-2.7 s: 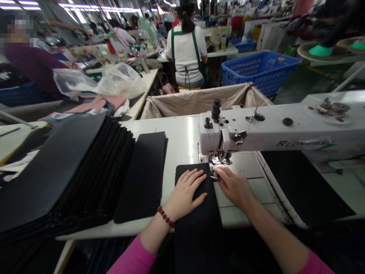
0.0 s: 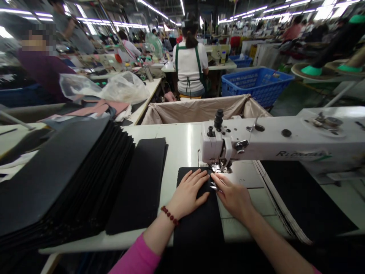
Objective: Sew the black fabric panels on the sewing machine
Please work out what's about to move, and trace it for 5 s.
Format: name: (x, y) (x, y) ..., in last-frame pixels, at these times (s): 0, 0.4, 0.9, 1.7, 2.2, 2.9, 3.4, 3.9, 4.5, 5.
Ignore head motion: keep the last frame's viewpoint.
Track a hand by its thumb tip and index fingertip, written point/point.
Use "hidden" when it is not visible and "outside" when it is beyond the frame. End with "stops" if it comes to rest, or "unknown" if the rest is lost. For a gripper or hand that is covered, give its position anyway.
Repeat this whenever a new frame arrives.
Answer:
black fabric panel: (198, 219) (199, 214) (196, 200) (195, 179) (194, 166) (192, 152) (190, 145) (189, 146) (188, 147) (187, 195)
small thread snips: (216, 187) (216, 187) (216, 187) (216, 187) (216, 187) (215, 188) (215, 188) (214, 190) (214, 189) (211, 196)
left hand: (208, 193)/(212, 177) (206, 193)/(211, 179) (205, 193)/(211, 180) (204, 192)/(210, 179) (203, 190)/(209, 179) (204, 188)/(209, 176) (204, 187)/(208, 172) (203, 189)/(204, 170) (202, 191)/(201, 169) unknown
right hand: (219, 189)/(212, 174) (220, 189)/(212, 175) (219, 189)/(213, 175) (220, 189)/(213, 175) (221, 190)/(213, 176) (222, 190)/(213, 176) (221, 189)/(213, 176) (223, 191)/(212, 178) (221, 189)/(210, 179) (219, 201)/(206, 189)

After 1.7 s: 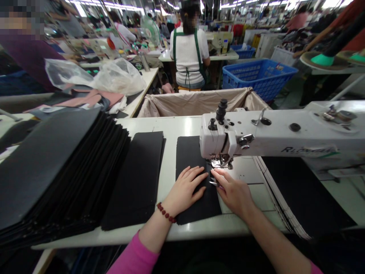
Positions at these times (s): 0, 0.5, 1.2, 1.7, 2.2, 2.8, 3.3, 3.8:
black fabric panel: (194, 175) (193, 161) (191, 146) (189, 140) (188, 140) (186, 142) (186, 191) (199, 203)
small thread snips: (215, 183) (215, 183) (214, 184) (214, 184) (213, 186) (213, 185) (210, 192) (246, 239)
left hand: (203, 188)/(209, 175) (202, 186)/(208, 175) (202, 184)/(208, 172) (203, 183)/(207, 167) (202, 185)/(203, 165) (200, 187)/(200, 164) unknown
right hand: (219, 185)/(212, 171) (220, 186)/(213, 171) (221, 186)/(213, 171) (220, 185)/(213, 172) (222, 187)/(211, 174) (220, 185)/(209, 175) (218, 198)/(205, 185) (250, 247)/(237, 224)

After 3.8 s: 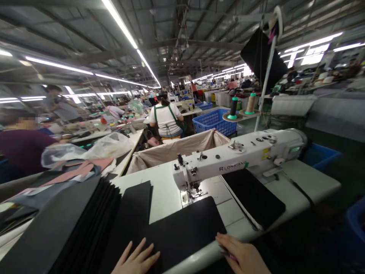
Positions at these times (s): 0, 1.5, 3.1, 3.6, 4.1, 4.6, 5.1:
black fabric panel: (184, 232) (183, 241) hidden (54, 234) (40, 242) stops
black fabric panel: (254, 196) (254, 196) (254, 196) (241, 215) (225, 239) (206, 267) outside
small thread snips: (225, 250) (239, 241) hidden hidden hidden outside (194, 211)
right hand: (230, 257)/(216, 240) (241, 240)/(245, 249) unknown

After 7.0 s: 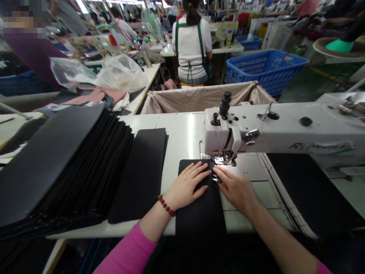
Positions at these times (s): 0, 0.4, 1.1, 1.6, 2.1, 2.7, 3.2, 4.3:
black fabric panel: (200, 211) (200, 210) (200, 205) (198, 192) (197, 178) (196, 161) (194, 148) (193, 137)
left hand: (207, 187)/(213, 173) (207, 186)/(213, 173) (204, 182)/(211, 171) (203, 182)/(211, 172) (202, 180)/(210, 171) stops

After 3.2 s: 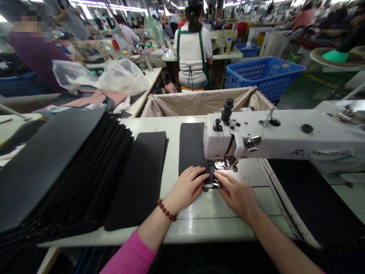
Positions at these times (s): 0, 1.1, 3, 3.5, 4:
black fabric panel: (194, 152) (193, 140) hidden hidden hidden

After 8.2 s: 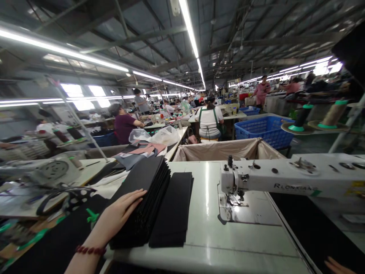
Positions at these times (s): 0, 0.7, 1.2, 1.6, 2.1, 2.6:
black fabric panel: hidden hidden (213, 244) (214, 248) (222, 246) (222, 243)
small thread snips: hidden hidden (252, 244) (234, 218) stops

